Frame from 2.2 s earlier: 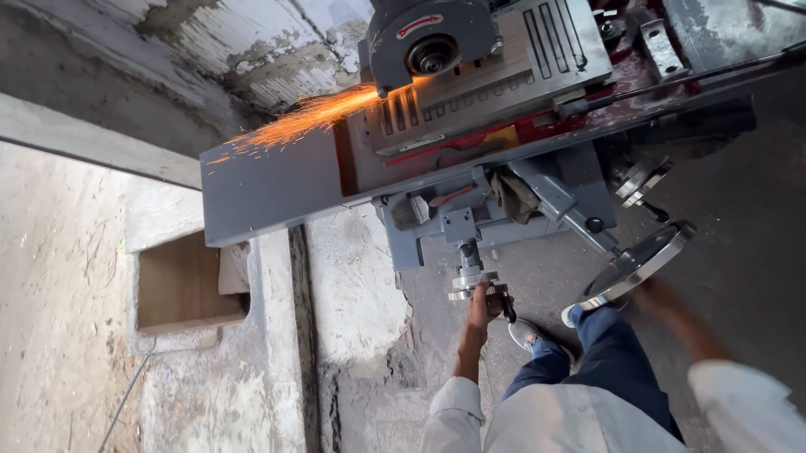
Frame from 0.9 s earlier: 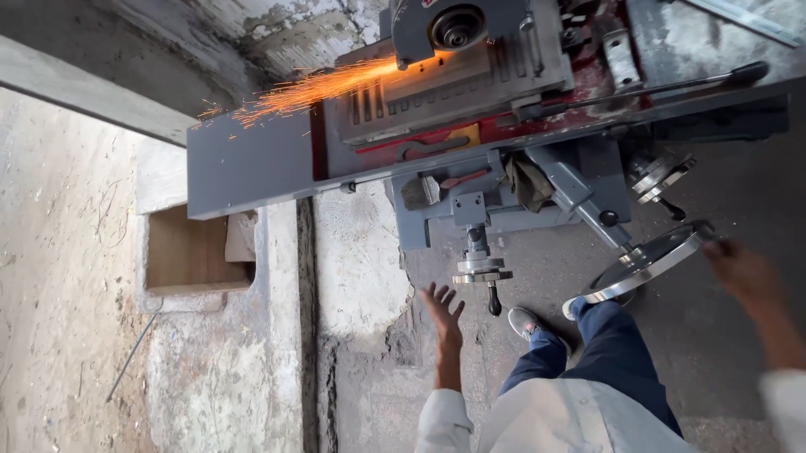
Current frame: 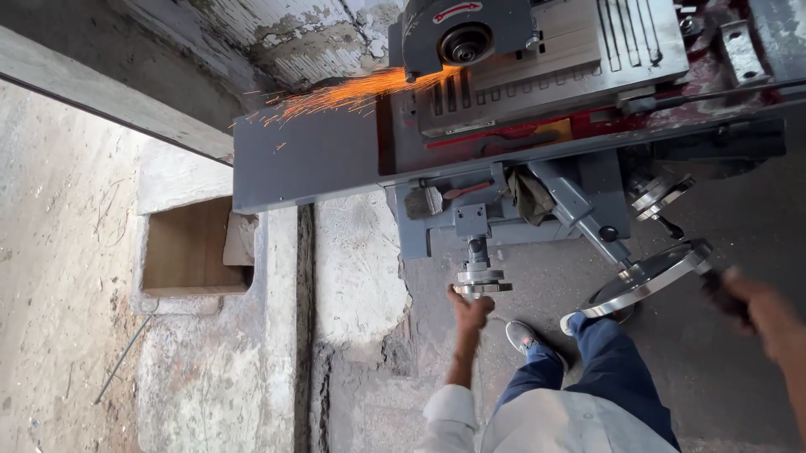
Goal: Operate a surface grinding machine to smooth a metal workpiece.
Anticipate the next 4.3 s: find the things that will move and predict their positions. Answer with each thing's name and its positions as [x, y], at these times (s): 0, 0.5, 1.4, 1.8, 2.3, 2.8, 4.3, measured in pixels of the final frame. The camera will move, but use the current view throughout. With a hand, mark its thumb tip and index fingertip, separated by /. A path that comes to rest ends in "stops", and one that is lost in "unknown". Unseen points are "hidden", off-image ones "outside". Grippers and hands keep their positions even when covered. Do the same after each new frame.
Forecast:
left hand: [487, 300]/[450, 283] [476, 303]/[469, 292] [468, 297]/[466, 292] [480, 305]/[457, 295] [523, 290]/[460, 295] [521, 281]/[479, 290] [454, 285]/[508, 296]
right hand: [718, 275]/[704, 301] [632, 310]/[640, 304] [616, 327]/[621, 349] [707, 273]/[713, 284] [702, 278]/[692, 285] [729, 259]/[730, 281] [619, 331]/[626, 353]

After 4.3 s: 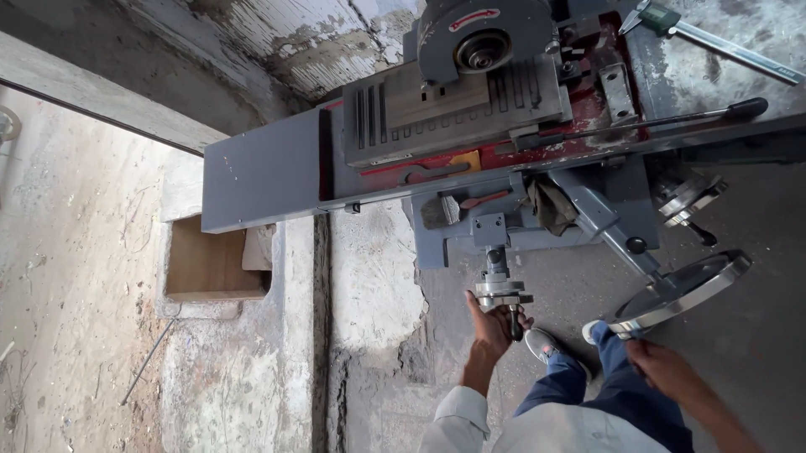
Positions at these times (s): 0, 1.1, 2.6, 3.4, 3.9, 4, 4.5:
left hand: [466, 295]/[521, 306] [521, 318]/[468, 299] [491, 306]/[483, 299] [515, 321]/[465, 306] [516, 328]/[469, 303] [520, 326]/[471, 302] [545, 321]/[490, 306]
right hand: [641, 341]/[648, 364] [705, 327]/[703, 355] [680, 332]/[684, 347] [639, 331]/[645, 349] [651, 329]/[652, 360] [723, 312]/[708, 339] [639, 336]/[642, 352]

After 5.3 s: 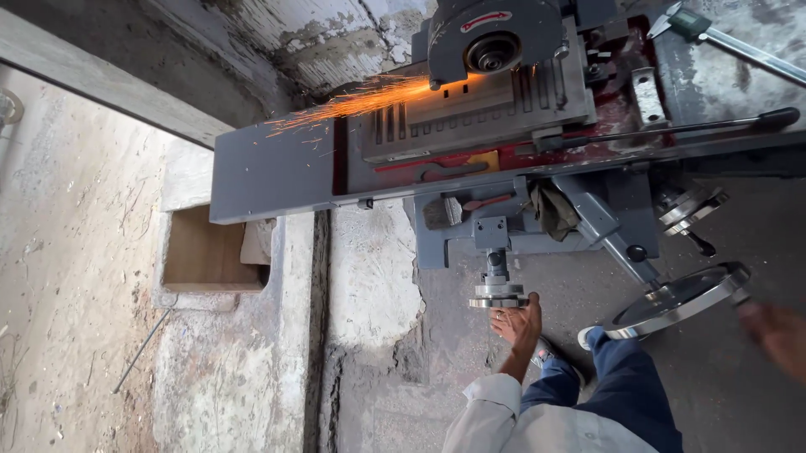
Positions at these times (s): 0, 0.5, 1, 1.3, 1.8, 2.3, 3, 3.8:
large chrome-rimmed handwheel: [676, 301] [667, 300] [657, 299] [662, 301] [660, 297] [661, 297] [675, 294] [678, 298]
left hand: [536, 296]/[496, 304] [486, 293]/[525, 307] [475, 297]/[511, 304] [490, 298]/[520, 309] [450, 297]/[487, 302] [500, 310]/[457, 295] [486, 304]/[491, 307] [489, 310]/[475, 304]
right hand: [733, 321]/[735, 329] [704, 334]/[698, 331] [688, 323]/[693, 338] [622, 338]/[633, 333] [701, 318]/[697, 337] [698, 319]/[693, 330] [617, 342]/[626, 362] [727, 308]/[731, 318]

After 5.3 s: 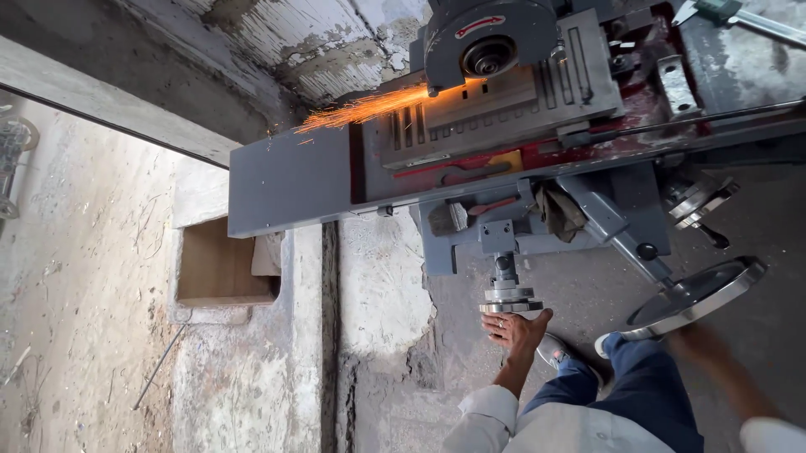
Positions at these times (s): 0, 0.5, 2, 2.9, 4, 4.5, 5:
small chrome handwheel with black handle: [511, 306] [512, 307] [507, 300] [509, 296] [502, 301] [490, 297] [493, 299]
large chrome-rimmed handwheel: [694, 298] [696, 304] [688, 290] [690, 285] [679, 298] [655, 297] [666, 297]
left hand: [550, 315]/[486, 314] [538, 297]/[521, 304] [461, 295]/[507, 306] [512, 311]/[474, 292] [512, 323]/[464, 302] [503, 317]/[455, 300] [530, 316]/[479, 305]
right hand: [669, 326]/[678, 320] [639, 352]/[649, 372] [744, 306]/[741, 325] [741, 285]/[754, 292] [745, 299]/[740, 314] [731, 293]/[721, 321] [669, 312]/[672, 317]

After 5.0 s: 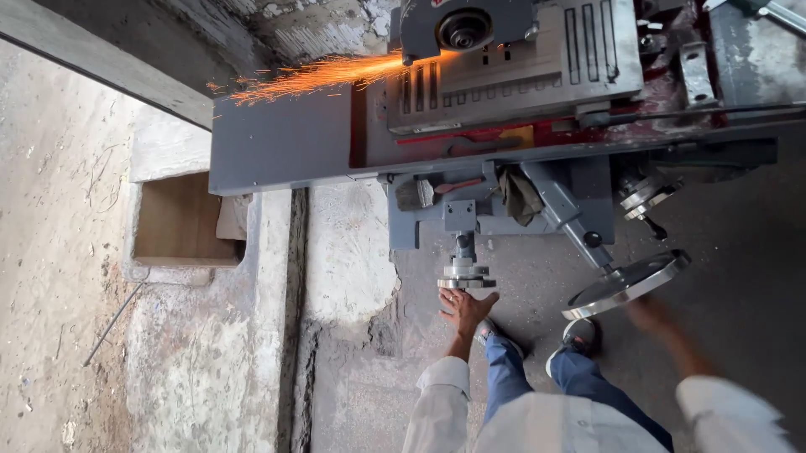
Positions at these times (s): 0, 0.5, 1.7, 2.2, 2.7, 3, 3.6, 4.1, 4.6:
small chrome handwheel with black handle: [466, 282] [472, 275] [471, 278] [473, 279] [476, 279] [493, 283] [489, 284] stops
large chrome-rimmed handwheel: [626, 284] [633, 273] [631, 278] [635, 272] [644, 270] [666, 283] [659, 281] [648, 281] [649, 284]
left hand: [501, 299]/[452, 287] [506, 267]/[460, 284] [459, 274]/[499, 285] [434, 275]/[475, 283] [441, 295]/[442, 292] [500, 297]/[454, 274] [476, 289]/[466, 275] [494, 322]/[448, 302] [492, 306]/[449, 286]
right hand: [628, 298]/[630, 303] [654, 275]/[658, 280] [684, 279]/[691, 293] [705, 266]/[699, 292] [676, 271]/[682, 274] [622, 322]/[626, 346] [605, 324]/[606, 344] [612, 310]/[611, 311] [609, 320]/[609, 335]

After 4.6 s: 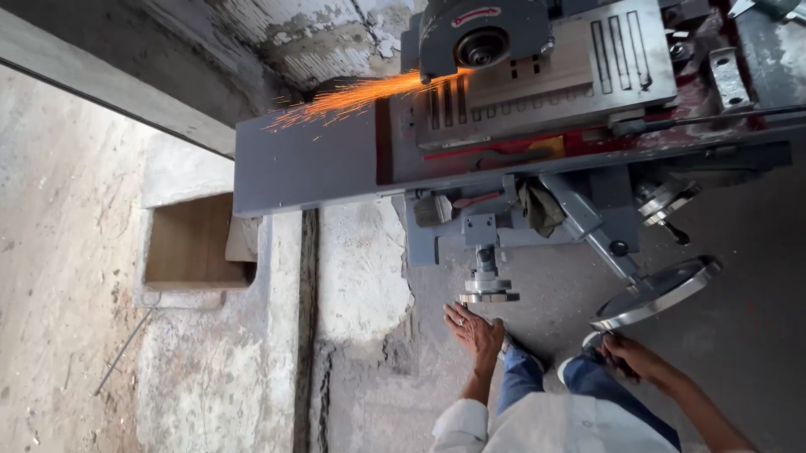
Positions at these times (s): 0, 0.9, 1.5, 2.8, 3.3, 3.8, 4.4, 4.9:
small chrome handwheel with black handle: [489, 297] [483, 295] [487, 289] [477, 285] [482, 284] [482, 295] [478, 295] [479, 289]
large chrome-rimmed handwheel: [656, 293] [646, 289] [653, 286] [638, 281] [643, 277] [640, 289] [642, 291] [639, 283]
left hand: [497, 319]/[453, 298] [524, 287]/[473, 300] [510, 283]/[497, 292] [466, 285]/[503, 295] [440, 292]/[448, 288] [480, 310]/[444, 292] [462, 307]/[460, 302] [506, 306]/[456, 296]
right hand: [617, 331]/[618, 345] [699, 301]/[701, 305] [654, 330]/[654, 334] [639, 318]/[634, 340] [611, 323]/[607, 330] [606, 329]/[606, 346] [595, 335]/[600, 357] [609, 324]/[613, 335]

